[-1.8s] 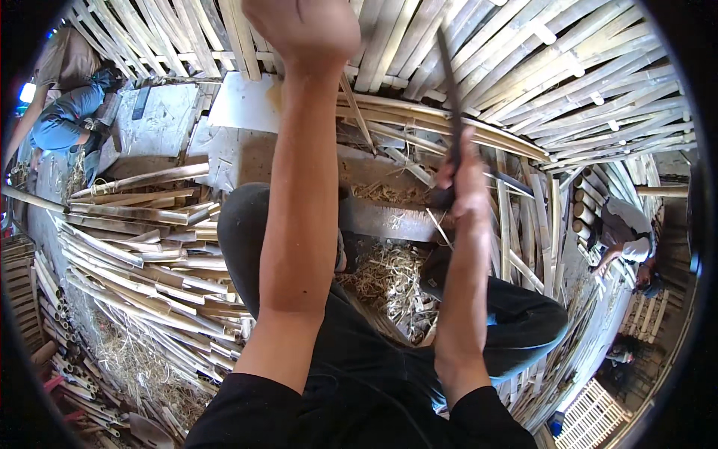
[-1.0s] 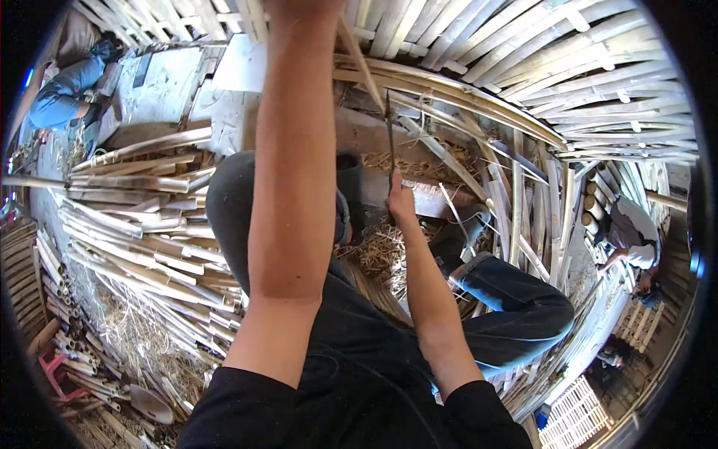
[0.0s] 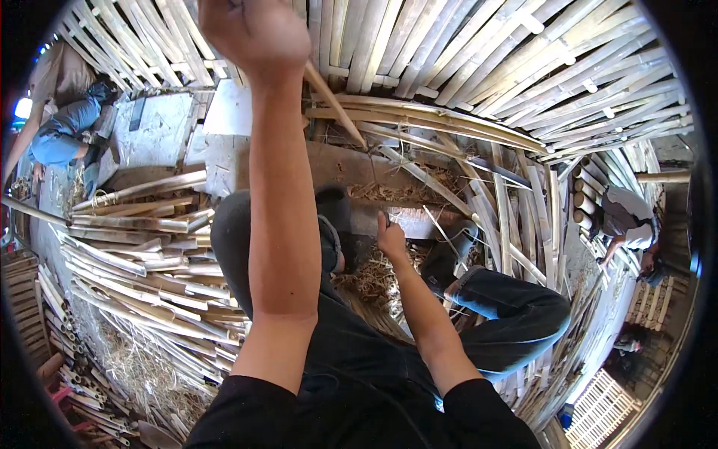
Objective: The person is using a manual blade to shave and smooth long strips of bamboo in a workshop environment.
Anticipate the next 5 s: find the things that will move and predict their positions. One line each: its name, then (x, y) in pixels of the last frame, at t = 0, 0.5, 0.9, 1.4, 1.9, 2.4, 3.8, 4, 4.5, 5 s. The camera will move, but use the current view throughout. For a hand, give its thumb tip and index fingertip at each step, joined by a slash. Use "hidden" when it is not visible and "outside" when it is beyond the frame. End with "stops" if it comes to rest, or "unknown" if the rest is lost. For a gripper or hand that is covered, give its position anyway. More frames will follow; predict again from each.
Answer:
long machete with dark handle: (377, 193) (382, 191) (444, 197) (459, 239) (471, 232) (422, 234) (426, 226) (410, 224) (400, 227) (433, 230)
long split bamboo strip: (314, 79) (292, 66) (299, 98) (508, 194) (503, 229) (553, 214) (316, 114) (305, 110) (315, 114) (335, 116)
right hand: (377, 215)/(385, 232) (394, 218)/(404, 236) (434, 236)/(433, 249) (439, 293)/(443, 288) (461, 281)/(444, 292) (421, 256)/(410, 273) (407, 251)/(401, 268) (405, 250)/(397, 267) (389, 252)/(380, 266) (415, 250)/(404, 270)

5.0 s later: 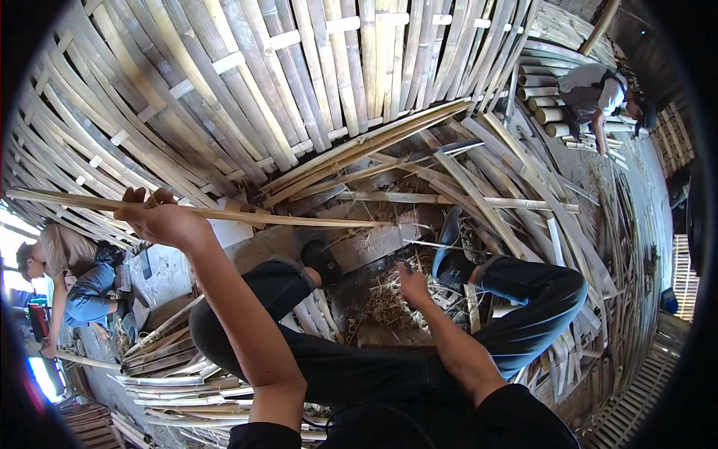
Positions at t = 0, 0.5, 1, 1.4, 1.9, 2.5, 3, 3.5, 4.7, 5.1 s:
long machete with dark handle: (398, 238) (274, 219) (345, 232) (372, 243) (323, 233) (363, 241) (394, 241) (400, 233) (393, 251) (388, 255)
long split bamboo strip: (213, 213) (213, 212) (206, 206) (209, 212) (217, 211) (213, 211) (229, 205) (215, 208) (205, 223) (193, 248)
left hand: (114, 218)/(134, 193) (117, 198)/(131, 193) (120, 205)/(134, 174) (110, 221)/(130, 195) (106, 221)/(129, 188) (114, 210)/(136, 191) (124, 212)/(146, 192) (110, 205)/(127, 193) (97, 212)/(111, 196) (93, 240)/(102, 233)
right hand: (391, 263)/(397, 284) (322, 282)/(332, 284) (358, 268)/(367, 291) (374, 269)/(387, 283) (344, 282)/(360, 296) (369, 269)/(380, 286) (388, 266)/(393, 277) (395, 259)/(403, 265) (398, 274)/(408, 277) (397, 285)/(408, 291)

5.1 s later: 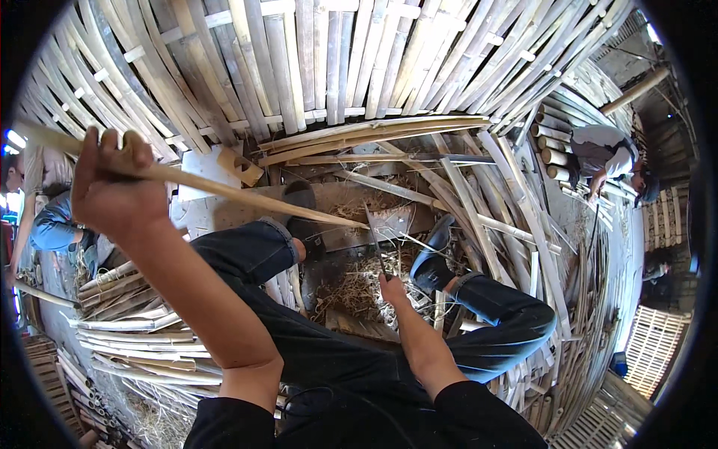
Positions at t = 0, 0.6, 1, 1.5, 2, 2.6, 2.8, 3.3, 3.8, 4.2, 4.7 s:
long machete with dark handle: (377, 244) (373, 235) (418, 212) (433, 207) (404, 197) (372, 230) (380, 202) (319, 229) (337, 227) (251, 237) (337, 255)
long split bamboo strip: (202, 183) (196, 221) (205, 214) (186, 229) (206, 171) (190, 181) (188, 185) (198, 182) (186, 183) (144, 169) (163, 170)
right hand: (378, 276)/(386, 284) (393, 263)/(404, 273) (420, 233)/(409, 250) (437, 235)/(431, 254) (407, 241)/(411, 249) (374, 263)/(378, 278) (377, 245)/(379, 262) (342, 278)/(345, 287) (351, 274)/(358, 293) (331, 318)/(346, 304) (379, 321)/(391, 321)

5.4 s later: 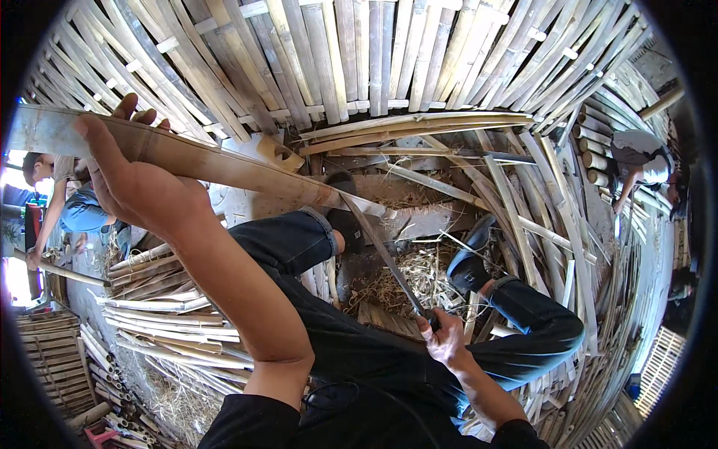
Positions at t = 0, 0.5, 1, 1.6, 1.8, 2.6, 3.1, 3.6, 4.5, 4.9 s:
long machete with dark handle: (386, 258) (392, 246) (404, 240) (388, 255) (404, 252) (398, 236) (331, 195) (385, 228) (397, 193) (396, 199)
long split bamboo strip: (208, 163) (205, 164) (207, 162) (201, 162) (202, 161) (211, 177) (233, 171) (226, 174) (220, 188) (224, 182)
left hand: (86, 122)/(107, 112) (87, 130)/(105, 115) (86, 124)/(108, 109) (83, 130)/(106, 107) (80, 139)/(133, 101) (70, 179)/(122, 142) (83, 130)/(111, 113) (82, 139)/(108, 107) (96, 169)/(121, 165) (130, 165)/(139, 141)
right hand: (417, 322)/(430, 327) (425, 313)/(434, 323) (430, 303)/(434, 315) (428, 316)/(438, 318) (428, 304)/(436, 315) (410, 262)/(416, 285) (361, 258)/(366, 260) (389, 247)/(395, 261) (404, 250)/(397, 261) (406, 243)/(403, 261)

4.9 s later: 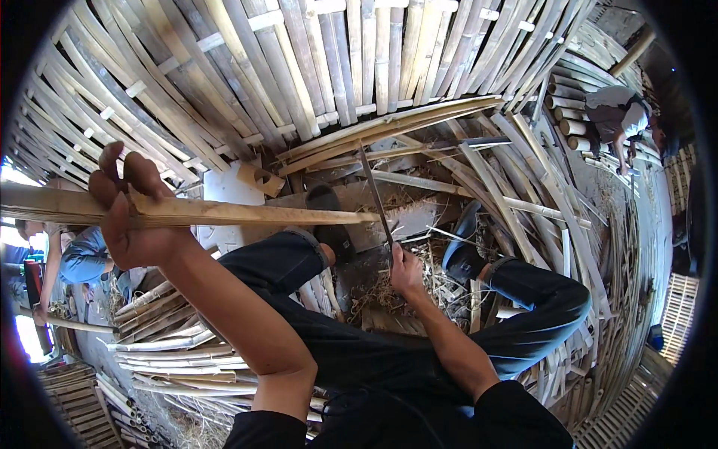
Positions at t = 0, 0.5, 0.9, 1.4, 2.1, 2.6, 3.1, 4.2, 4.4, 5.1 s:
long machete with dark handle: (378, 202) (398, 226) (359, 200) (394, 230) (387, 221) (468, 133) (603, 86) (495, 123) (571, 123) (457, 115)
long split bamboo strip: (202, 212) (210, 208) (213, 207) (209, 218) (213, 212) (272, 166) (425, 57) (219, 100) (228, 100) (231, 112)
left hand: (115, 208)/(120, 185) (126, 210)/(127, 195) (127, 210)/(121, 190) (136, 219)/(125, 189) (126, 214)/(118, 193) (123, 216)/(101, 158) (231, 133)/(236, 125) (242, 99)/(276, 107) (239, 98)/(283, 113) (246, 106)/(288, 136)
right hand: (395, 243)/(395, 262) (405, 250)/(409, 265) (379, 239)/(385, 253) (396, 245)/(405, 260) (399, 254)/(405, 264) (413, 178)/(411, 179) (535, 58)/(554, 74) (480, 186)/(473, 203) (510, 181)/(503, 184) (431, 215)/(437, 230)

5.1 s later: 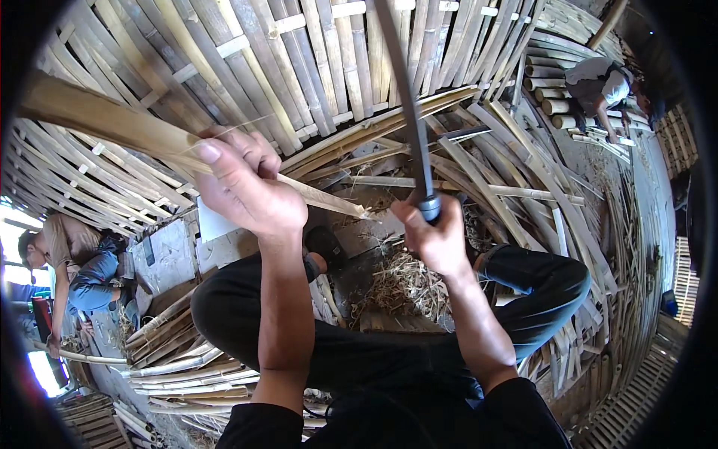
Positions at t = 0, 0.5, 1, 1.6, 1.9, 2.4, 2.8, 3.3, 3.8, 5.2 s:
long machete with dark handle: (409, 112) (360, 219) (366, 241) (366, 243) (374, 141) (372, 224) (373, 185) (396, 189) (378, 176) (339, 151)
long split bamboo strip: (185, 149) (188, 141) (206, 118) (183, 133) (193, 157) (214, 148) (154, 196) (197, 144) (202, 148) (231, 184)
left hand: (192, 144)/(237, 160) (197, 136)/(240, 152) (198, 143)/(250, 131) (163, 164)/(222, 161) (178, 177)/(230, 158) (255, 169)/(281, 164) (127, 216)/(194, 185) (199, 162)/(256, 152) (210, 174)/(257, 156) (135, 185)/(193, 165)
right hand: (397, 212)/(406, 226) (381, 270)/(390, 269) (383, 291)/(389, 289) (389, 267)/(390, 272) (409, 228)/(397, 256) (383, 239)/(394, 255) (408, 225)/(411, 256) (396, 256)/(393, 270) (394, 244)/(392, 261) (362, 245)/(363, 232)

